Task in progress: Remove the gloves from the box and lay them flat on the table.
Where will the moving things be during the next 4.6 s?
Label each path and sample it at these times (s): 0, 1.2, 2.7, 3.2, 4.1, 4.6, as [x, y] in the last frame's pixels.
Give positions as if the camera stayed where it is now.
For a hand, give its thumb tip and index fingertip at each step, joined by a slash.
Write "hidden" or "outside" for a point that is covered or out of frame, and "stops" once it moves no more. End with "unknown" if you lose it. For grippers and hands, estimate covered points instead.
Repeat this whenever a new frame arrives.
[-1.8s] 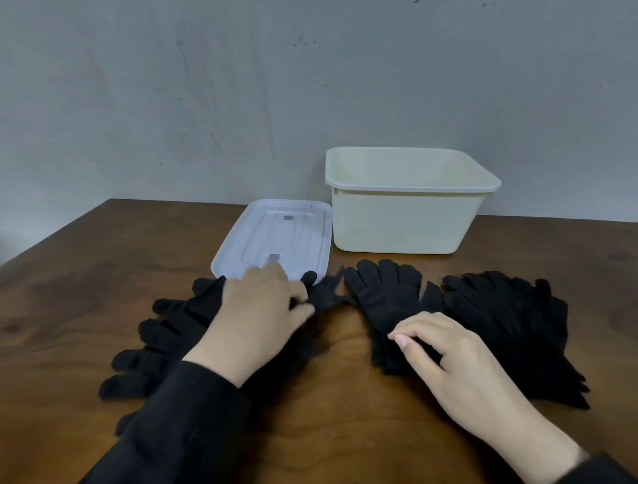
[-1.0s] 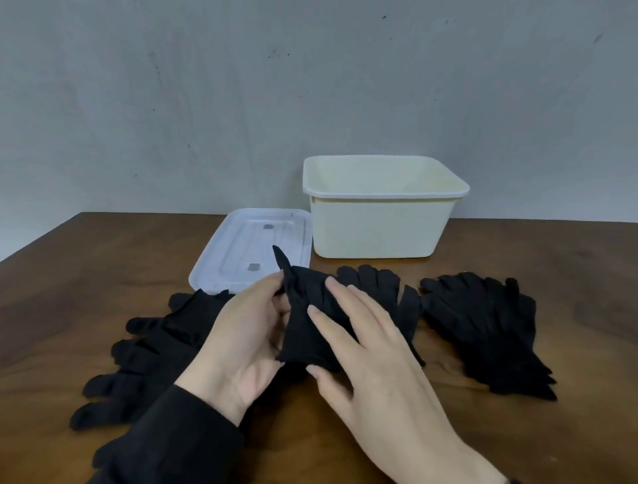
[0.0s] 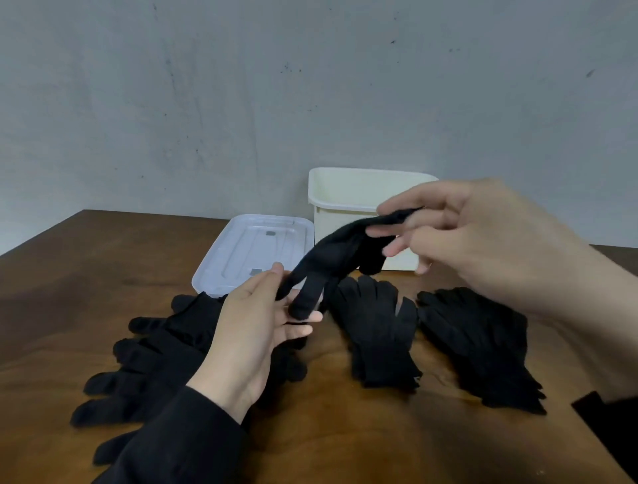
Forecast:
black knit glove: [341, 251] [370, 315] [370, 315] [370, 315] hidden hidden
black knit glove: hidden [265, 342] [267, 274] [307, 293] [362, 314] [372, 307]
left hand: [281, 265]/[303, 276] [225, 255]/[246, 250] [248, 254]/[275, 264] [270, 267]/[272, 242] [245, 264]/[260, 263] [178, 248]/[191, 250]
right hand: [410, 237]/[378, 224] [378, 347]/[364, 346] [373, 362]/[357, 356] [351, 340]/[372, 286] [388, 361]/[369, 350] [377, 360]/[359, 353]

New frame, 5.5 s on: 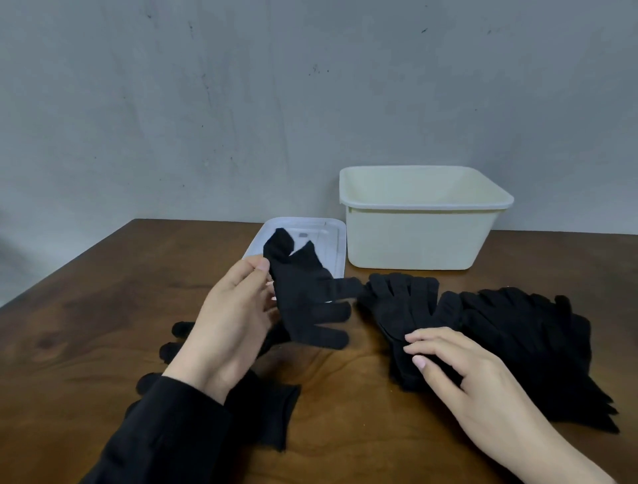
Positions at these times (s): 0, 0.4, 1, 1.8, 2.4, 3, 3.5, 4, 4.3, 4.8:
black knit glove: [301, 291] [337, 312] [411, 295] [538, 264] [541, 337] stops
black knit glove: hidden [255, 328] [255, 328] [255, 328] [255, 328] [255, 328] [255, 328] [255, 328] [268, 324] [367, 328]
left hand: [267, 259]/[289, 268] [312, 282]/[349, 283] [344, 288]/[383, 300] [336, 288]/[355, 299] [419, 373]/[429, 343] [417, 374]/[426, 346] [373, 330]/[376, 319] [286, 315]/[285, 328] [298, 325]/[294, 330] [344, 309]/[346, 326]
right hand: [418, 361]/[400, 352] [383, 369]/[388, 308] [468, 271]/[462, 216] [596, 292]/[569, 282] [581, 359]/[557, 344] [568, 393]/[549, 379] [411, 372]/[390, 365] [407, 378]/[393, 376] [407, 377]/[392, 374] [364, 337]/[355, 270]

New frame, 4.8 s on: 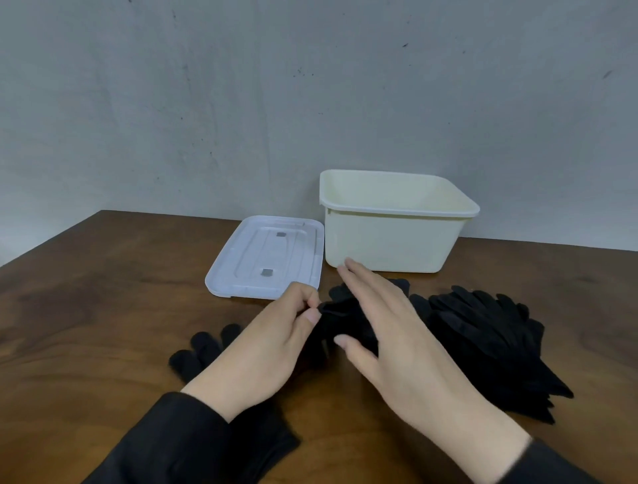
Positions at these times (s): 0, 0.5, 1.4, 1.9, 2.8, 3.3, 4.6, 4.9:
black knit glove: [344, 321] [391, 240] [387, 315] [387, 315] [387, 315] [387, 315] [309, 313] [307, 309]
black knit glove: [249, 419] [249, 419] [254, 401] [331, 333] [531, 217] [507, 337] [568, 338] [565, 340]
stack of black gloves: [404, 304] [404, 304] [404, 304] [404, 304] [404, 304] [404, 304] [324, 333] [321, 326]
stack of black gloves: [498, 351] [498, 351] [498, 351] [498, 351] [498, 351] [498, 351] [554, 345] [552, 358]
left hand: [321, 306]/[322, 323] [306, 307]/[302, 314] [269, 368]/[246, 372] [296, 288]/[291, 317] [318, 315]/[323, 320] [321, 316]/[325, 323] [354, 380]/[343, 323] [351, 371]/[344, 327]
right hand: [339, 333]/[332, 269] [419, 187]/[416, 192] [390, 363]/[372, 345] [338, 386]/[352, 321] [587, 207]/[576, 209] [518, 359]/[517, 363] [528, 384]/[525, 335] [589, 374]/[560, 357]

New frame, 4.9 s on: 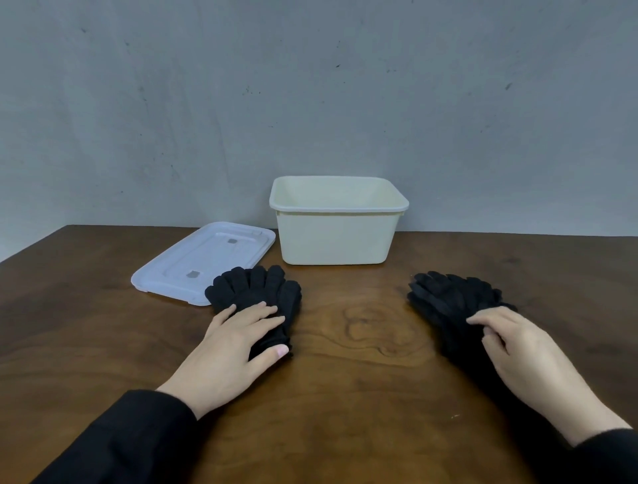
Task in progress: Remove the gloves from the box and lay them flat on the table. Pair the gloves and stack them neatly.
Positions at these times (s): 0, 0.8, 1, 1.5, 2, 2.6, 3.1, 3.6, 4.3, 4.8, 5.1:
black knit glove: [257, 299] [257, 299] [257, 299] [258, 298] [343, 292] [365, 268] [352, 308] [352, 315] stops
black knit glove: [461, 304] [424, 278] [374, 282] [343, 310] [324, 327] [324, 327] [324, 327] hidden hidden hidden [345, 324]
left hand: [285, 343]/[287, 310] [266, 322]/[278, 310] [265, 320]/[277, 311] [256, 303]/[259, 320] [336, 291]/[352, 269] [295, 286]/[301, 278] [306, 290]/[314, 282] [339, 354]/[343, 342] [323, 350]/[353, 330] [331, 351]/[350, 316] [354, 350]/[353, 329]
right hand: [486, 332]/[466, 321] [446, 239]/[438, 246] [401, 232]/[393, 238] [344, 345]/[349, 356] [332, 304]/[330, 275] [369, 219]/[364, 221] [356, 349]/[344, 326] [352, 351]/[348, 351] [374, 350]/[349, 336] [362, 361]/[345, 339] [363, 343]/[351, 339]

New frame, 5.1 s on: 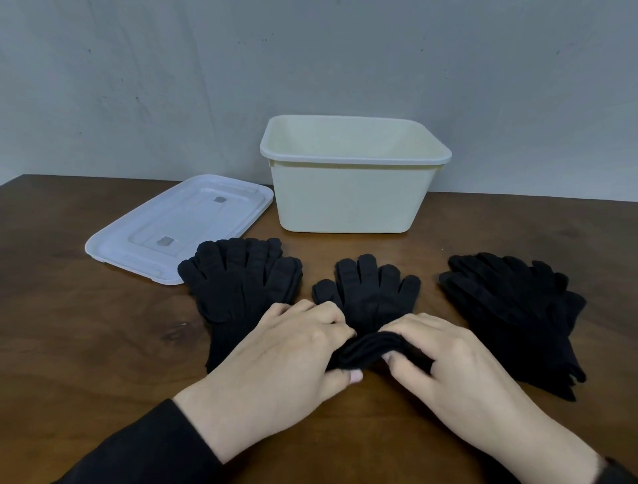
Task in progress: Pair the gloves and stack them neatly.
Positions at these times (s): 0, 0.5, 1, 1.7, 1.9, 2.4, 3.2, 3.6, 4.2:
black knit glove: [367, 314] [364, 312] [369, 310] [369, 318] [366, 318] [353, 317] [373, 341] stops
black knit glove: [367, 351] [364, 320] [370, 319] [374, 325] [370, 324] [357, 321] [377, 341] [379, 339] [367, 338]
left hand: [372, 363]/[369, 328] [358, 323]/[333, 338] [346, 342]/[363, 329] [370, 331]/[375, 304] [360, 309]/[364, 289] [307, 312]/[324, 299] [368, 324]/[375, 298] [372, 356]/[366, 337] [363, 358]/[358, 336]
right hand: [385, 354]/[368, 345] [384, 334]/[403, 360] [381, 338]/[378, 335] [386, 349]/[375, 337] [382, 329]/[376, 310] [385, 328]/[370, 323] [385, 342]/[378, 316] [383, 314]/[381, 321] [380, 389]/[366, 331]

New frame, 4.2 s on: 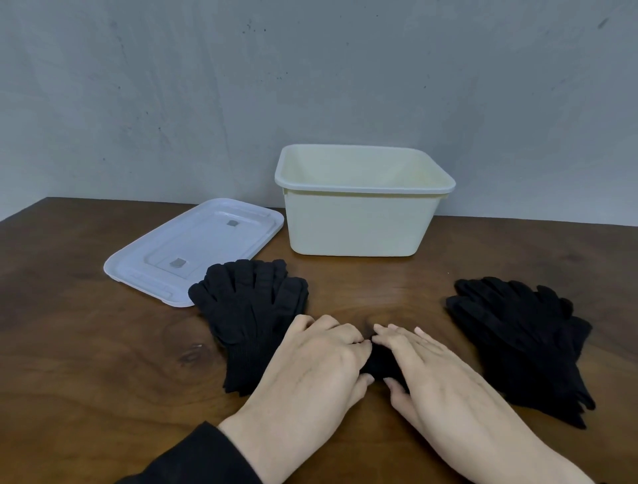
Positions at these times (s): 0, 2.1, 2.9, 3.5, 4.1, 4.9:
black knit glove: [249, 311] [249, 311] [249, 311] [249, 311] [244, 289] [287, 301]
black knit glove: [523, 337] [523, 337] [523, 337] [531, 313] [426, 243] [362, 302]
left hand: [374, 382]/[368, 360] [266, 263]/[243, 301] [311, 326]/[272, 332] [294, 386]/[283, 347] [287, 321]/[267, 341] [350, 331]/[374, 319]
right hand: [391, 414]/[376, 354] [312, 210]/[319, 215] [532, 368]/[509, 341] [595, 302]/[582, 307] [457, 214]/[449, 211] [358, 334]/[355, 293]

